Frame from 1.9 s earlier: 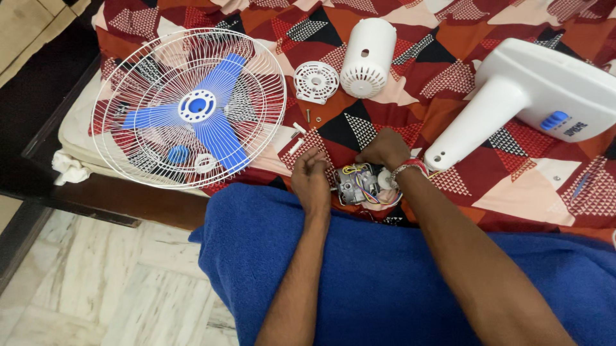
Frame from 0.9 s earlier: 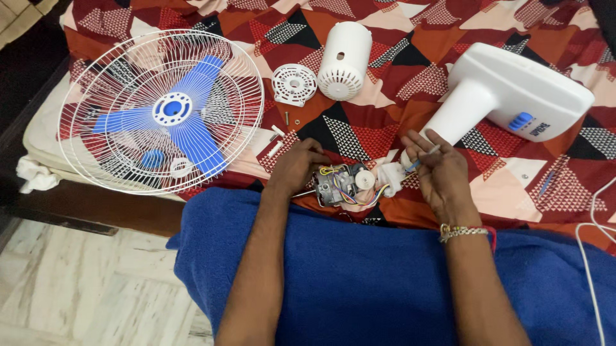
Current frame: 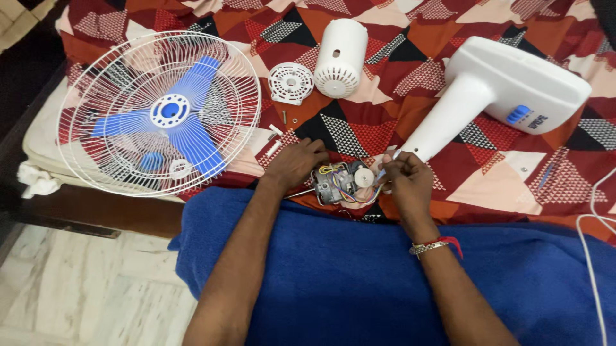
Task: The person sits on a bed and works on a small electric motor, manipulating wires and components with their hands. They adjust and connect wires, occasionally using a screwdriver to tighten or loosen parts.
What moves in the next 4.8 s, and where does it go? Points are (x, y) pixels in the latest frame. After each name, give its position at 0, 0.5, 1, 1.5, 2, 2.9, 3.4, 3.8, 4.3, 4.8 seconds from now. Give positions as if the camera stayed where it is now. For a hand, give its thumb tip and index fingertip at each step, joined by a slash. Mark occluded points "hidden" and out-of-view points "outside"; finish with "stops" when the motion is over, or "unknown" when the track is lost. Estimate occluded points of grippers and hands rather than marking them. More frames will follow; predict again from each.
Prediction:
small blue screwdriver: (387, 168) (380, 165) (373, 169) (373, 172) (371, 167) (368, 168) (372, 169) (374, 165) (384, 163) (377, 168)
left hand: (316, 164)/(324, 160) (259, 175)/(252, 173) (242, 173)/(239, 174) (326, 178)/(312, 143) (345, 201)/(328, 149) (348, 198)/(332, 151) (346, 200)/(335, 153) (345, 199)/(335, 153) (365, 191)/(354, 153) (361, 186)/(355, 162)
right hand: (386, 156)/(385, 158) (386, 154)/(387, 154) (369, 164)/(379, 173) (369, 165)/(374, 167) (375, 163)/(375, 152) (366, 164)/(368, 154) (362, 162)/(368, 142) (369, 163)/(369, 145) (373, 165)/(379, 148) (370, 167)/(369, 157)

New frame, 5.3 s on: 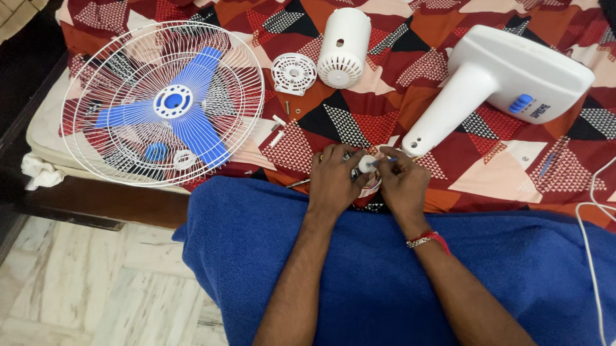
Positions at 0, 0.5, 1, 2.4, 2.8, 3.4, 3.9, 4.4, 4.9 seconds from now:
right hand: (383, 158)/(383, 148) (385, 156)/(386, 149) (376, 162)/(372, 151) (377, 153)/(378, 165) (375, 153)/(376, 151) (373, 152)/(377, 133) (373, 156)/(372, 139) (382, 156)/(380, 140) (389, 154)/(383, 149)

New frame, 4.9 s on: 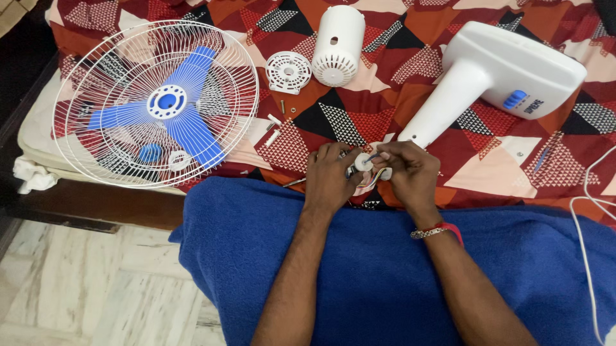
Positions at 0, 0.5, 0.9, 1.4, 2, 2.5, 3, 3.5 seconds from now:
right hand: (386, 152)/(380, 147) (378, 153)/(384, 142) (369, 151)/(377, 139) (374, 155)/(378, 143) (378, 150)/(371, 144) (372, 149)/(364, 149) (379, 151)/(376, 138) (375, 155)/(368, 145)

